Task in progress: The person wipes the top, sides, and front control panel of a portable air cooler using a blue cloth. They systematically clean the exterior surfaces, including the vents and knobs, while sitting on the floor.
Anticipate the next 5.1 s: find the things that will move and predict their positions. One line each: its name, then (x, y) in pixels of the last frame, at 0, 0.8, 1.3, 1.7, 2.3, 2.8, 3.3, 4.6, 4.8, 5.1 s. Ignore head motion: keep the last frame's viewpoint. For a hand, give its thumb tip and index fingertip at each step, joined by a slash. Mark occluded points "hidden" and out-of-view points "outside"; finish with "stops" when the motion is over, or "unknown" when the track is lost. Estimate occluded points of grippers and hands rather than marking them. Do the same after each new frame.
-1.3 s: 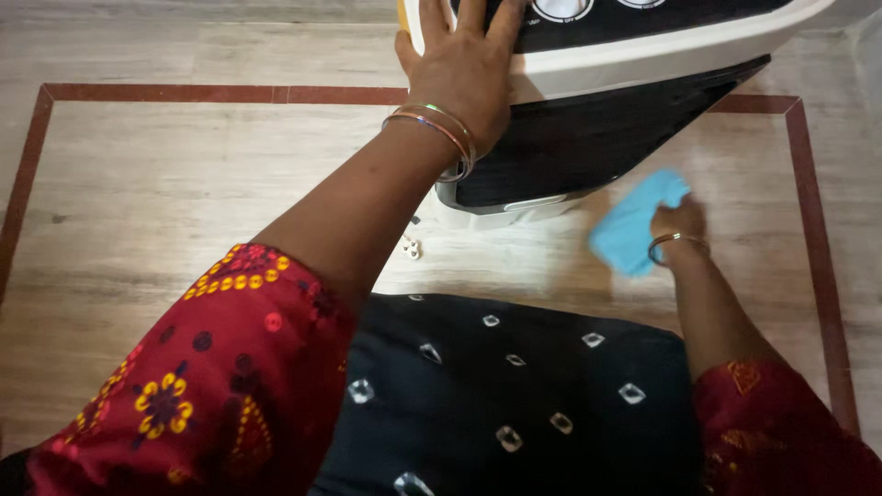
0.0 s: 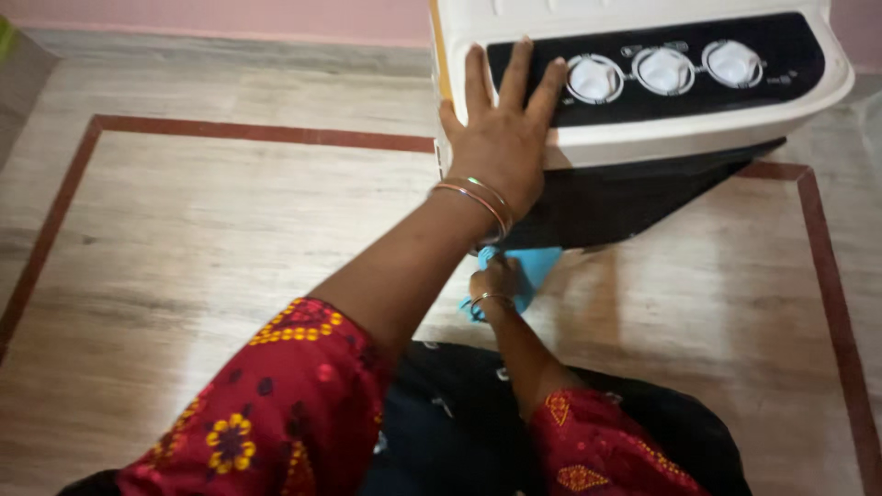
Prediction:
blue cloth: (524, 276) (621, 261) (805, 119) (791, 121) (703, 201) (675, 230) (643, 273) hidden hidden (496, 259)
left hand: (519, 154)/(560, 62) (529, 177)/(574, 79) (562, 157)/(551, 99) (555, 151)/(534, 102) (564, 143)/(535, 98) (578, 135)/(546, 90) (584, 141)/(558, 86) (621, 121)/(601, 78) (607, 129)/(589, 80) (591, 136)/(578, 81)
right hand: (477, 261)/(489, 257) (662, 246)/(646, 236) (705, 151)/(797, 96) (743, 136)/(816, 103) (722, 186)/(703, 177) (703, 212)/(679, 197) (666, 247)/(645, 235) (516, 243)/(500, 227) (513, 234)/(496, 217) (515, 229)/(497, 208)

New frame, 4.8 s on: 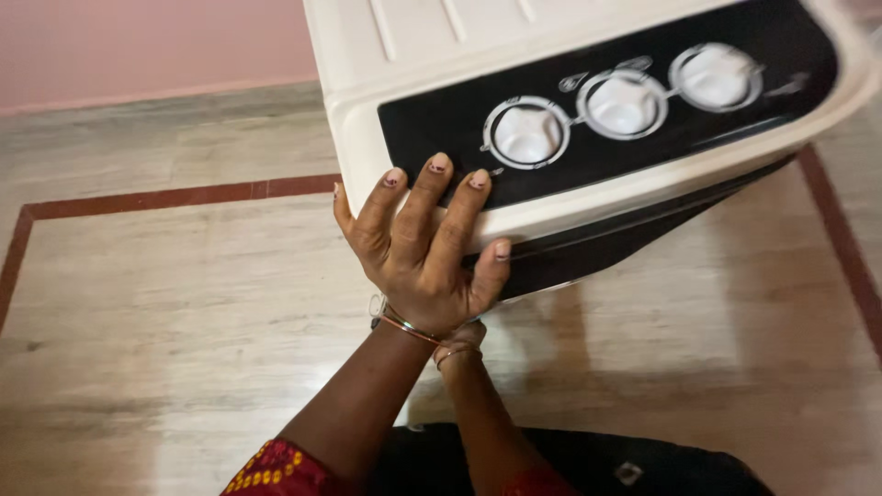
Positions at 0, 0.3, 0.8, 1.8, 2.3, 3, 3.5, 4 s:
blue cloth: hidden (447, 317) (502, 325) (506, 96) (480, 105) (474, 111) (491, 120) (656, 75)
left hand: (509, 242)/(483, 182) (494, 246)/(469, 187) (508, 270)/(467, 191) (507, 271)/(444, 182) (521, 163)/(500, 110) (520, 193)/(488, 127) (519, 263)/(498, 150) (504, 261)/(510, 161)
right hand: (465, 279)/(445, 262) (462, 282)/(441, 262) (519, 290)/(489, 273) (551, 185)/(524, 53) (522, 168)/(521, 80) (511, 177)/(517, 101) (508, 198)/(536, 123) (699, 116)/(740, 54)

